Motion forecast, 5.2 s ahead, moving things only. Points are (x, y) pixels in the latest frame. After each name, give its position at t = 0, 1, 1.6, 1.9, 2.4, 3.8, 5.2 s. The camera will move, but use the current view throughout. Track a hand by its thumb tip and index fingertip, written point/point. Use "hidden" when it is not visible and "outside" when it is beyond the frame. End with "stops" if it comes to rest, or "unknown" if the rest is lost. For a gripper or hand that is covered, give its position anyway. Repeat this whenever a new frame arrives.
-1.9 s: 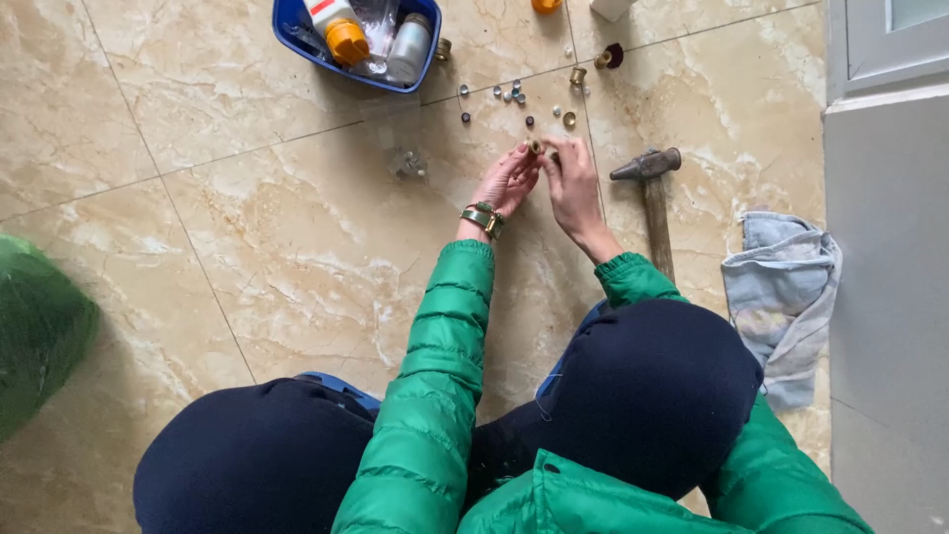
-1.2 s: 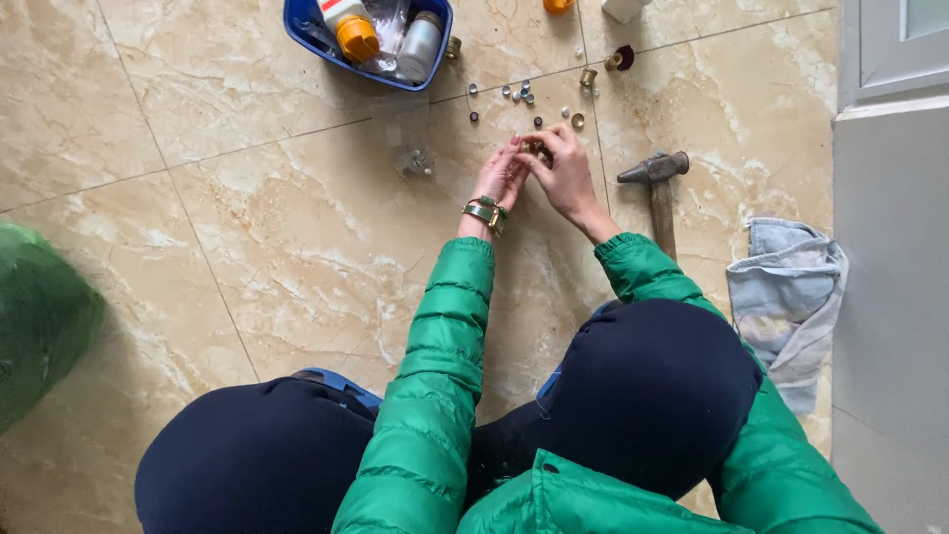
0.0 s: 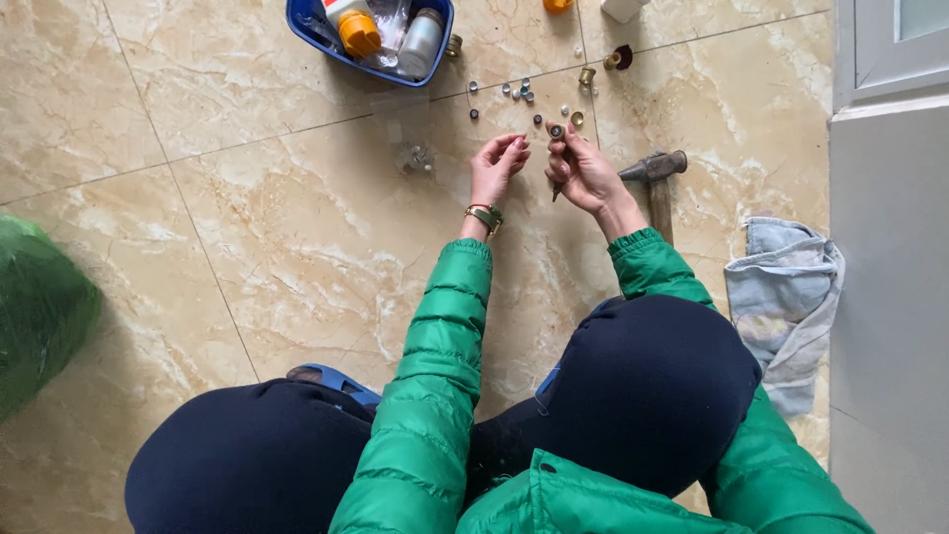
short brass die base: (556, 132) (552, 133) (548, 136) (547, 136) hidden (517, 150) (509, 151)
left hand: (520, 140)/(520, 135) (541, 138)/(541, 131) (535, 145)/(534, 132) (538, 140)/(538, 128) (516, 145)/(515, 129) (516, 163)/(523, 142) (516, 158)/(518, 146)
right hand: (569, 121)/(551, 124) (562, 123)/(551, 118) (557, 127)/(547, 120) (556, 127)/(546, 120) (547, 136)/(544, 128) (517, 174)/(522, 159) (512, 153)/(515, 144)

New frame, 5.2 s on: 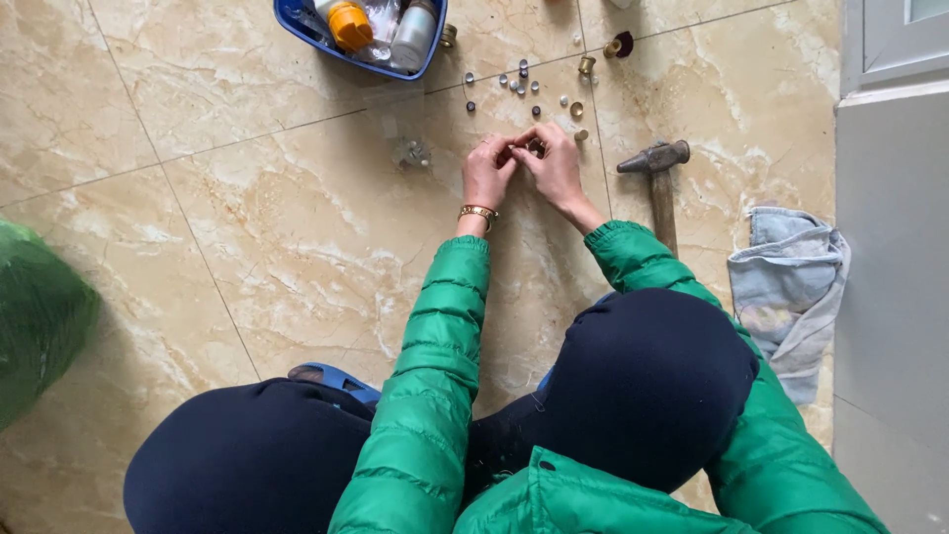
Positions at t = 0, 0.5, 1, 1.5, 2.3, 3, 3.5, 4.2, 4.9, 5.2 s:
maroon fabric circle: (623, 43) (623, 43) (623, 43) (617, 38) (623, 44) (539, 114) (536, 119) (532, 118) (536, 115) (538, 113)
right hand: (513, 152)/(516, 143) (575, 163)/(568, 154) (582, 158)/(585, 150) (616, 52)/(614, 43) (625, 57)/(627, 51) (548, 123)/(546, 120) (538, 128)/(536, 125) (530, 127)/(532, 122) (537, 117)/(537, 118) (547, 119)/(544, 117)

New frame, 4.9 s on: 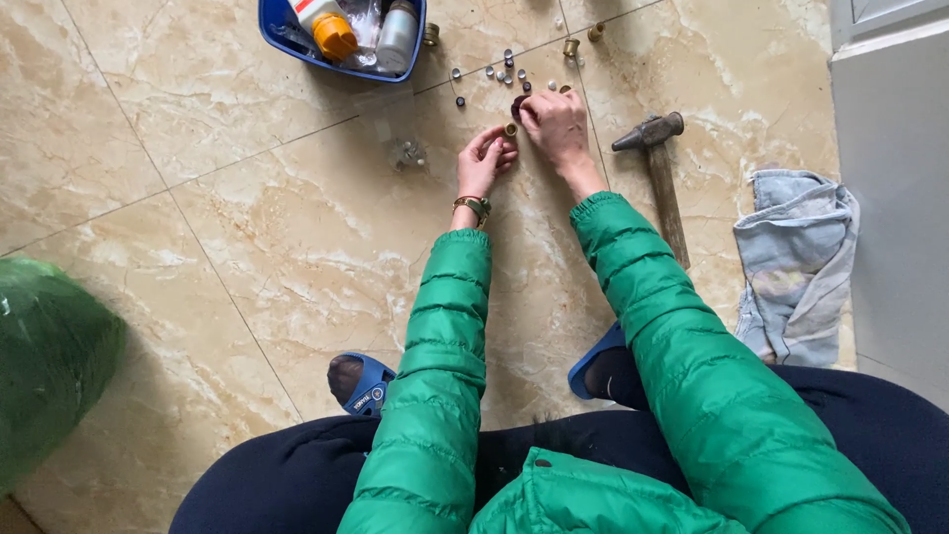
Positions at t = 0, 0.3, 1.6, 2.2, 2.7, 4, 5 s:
maroon fabric circle: (519, 107) (521, 104) (523, 105) (505, 107) (508, 119) (502, 130) (498, 136)
clear plastic bag of button parts: (400, 135) (400, 135) (400, 135) (400, 135) (400, 135) (400, 135) (437, 105)
left hand: (500, 140)/(502, 126) (500, 138)/(502, 124) (504, 131)/(505, 112) (499, 116)/(505, 109) (503, 124)/(502, 110) (490, 131)/(486, 128) (448, 133)/(427, 114)
right hand: (523, 107)/(523, 108) (533, 108)/(530, 106) (526, 105)/(526, 106) (508, 127)/(505, 121) (525, 104)/(520, 97) (516, 109)/(508, 111) (492, 85)/(482, 63)

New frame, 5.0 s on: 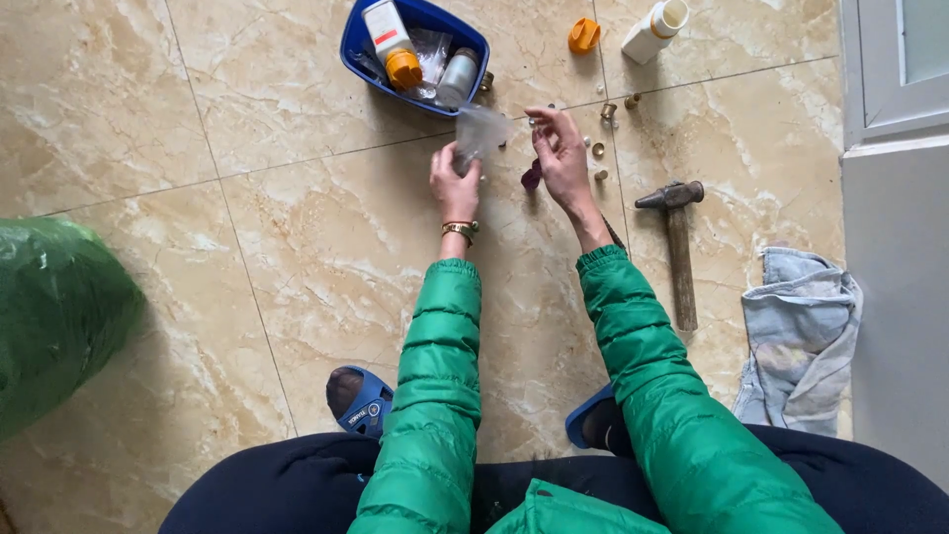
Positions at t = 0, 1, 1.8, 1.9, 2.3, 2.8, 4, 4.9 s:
clear plastic bag of button parts: (476, 138) (448, 138) (435, 152) stops
brass die sleeve: (602, 175) hidden hidden hidden hidden hidden (594, 164) (527, 169)
left hand: (479, 165)/(462, 145) (475, 159)/(447, 130) (519, 178)/(513, 173) stops
right hand: (531, 128)/(525, 107) (575, 134)/(575, 129) (553, 128)/(558, 122) (553, 129)/(556, 123) (553, 136)/(550, 130) (526, 171)/(521, 170) (584, 167)/(594, 156) (522, 173)/(526, 161)

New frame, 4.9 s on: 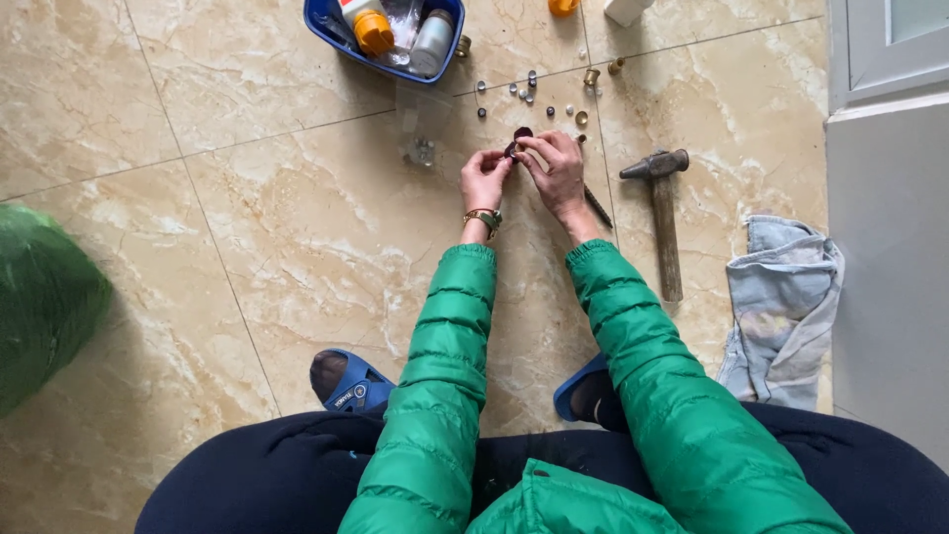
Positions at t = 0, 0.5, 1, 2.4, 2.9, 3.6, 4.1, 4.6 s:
left hand: (511, 162)/(504, 154) (512, 161)/(504, 154) (512, 161)/(505, 153) (509, 156)/(506, 136) (504, 145)/(508, 136) (501, 144)/(507, 135) (502, 142)/(509, 136) (503, 149)/(516, 136)
right hand: (512, 153)/(516, 140) (513, 155)/(516, 143) (511, 154)/(515, 143) (564, 122)/(576, 108) (560, 130)/(563, 130) (508, 135)/(509, 132) stops

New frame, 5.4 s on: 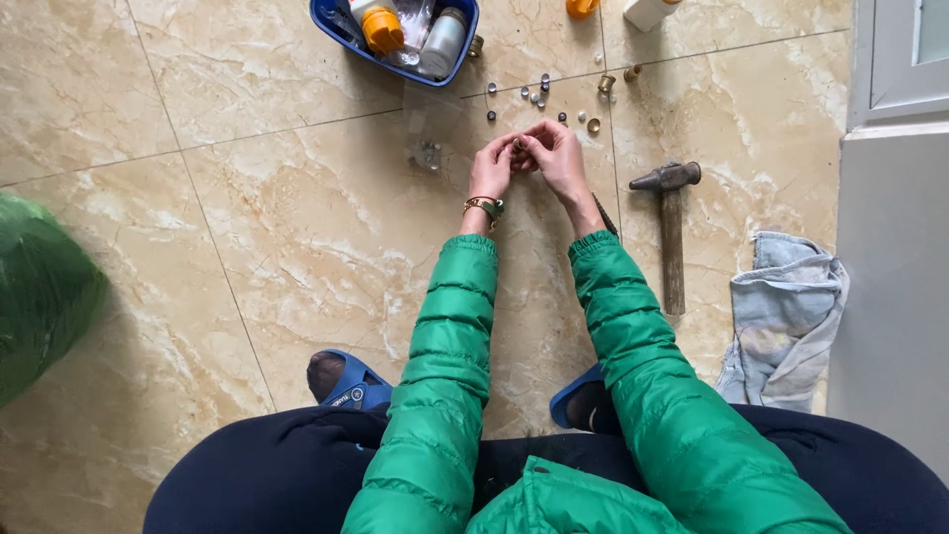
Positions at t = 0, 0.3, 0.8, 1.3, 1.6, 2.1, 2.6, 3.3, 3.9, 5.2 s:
clear plastic bag of button parts: (430, 132) (430, 132) (430, 132) (436, 133) (443, 123) (470, 113) (492, 94) (490, 101) (495, 104) hidden
left hand: (507, 148)/(520, 134) (508, 147)/(518, 135) (504, 143)/(504, 133) (440, 154)/(419, 138) (442, 151)/(424, 134) (456, 130)/(404, 88) (452, 102)/(452, 94) (459, 121)/(458, 99) (468, 129)/(473, 101) (460, 141)/(447, 115)
right hand: (519, 135)/(522, 133) (515, 137)/(518, 135) (518, 132)/(522, 141) (465, 124)/(463, 92) (461, 121)/(465, 102) (508, 101)/(489, 103) (507, 113)/(505, 98) (494, 107)/(489, 98) (489, 106)/(502, 99) (515, 141)/(514, 136)

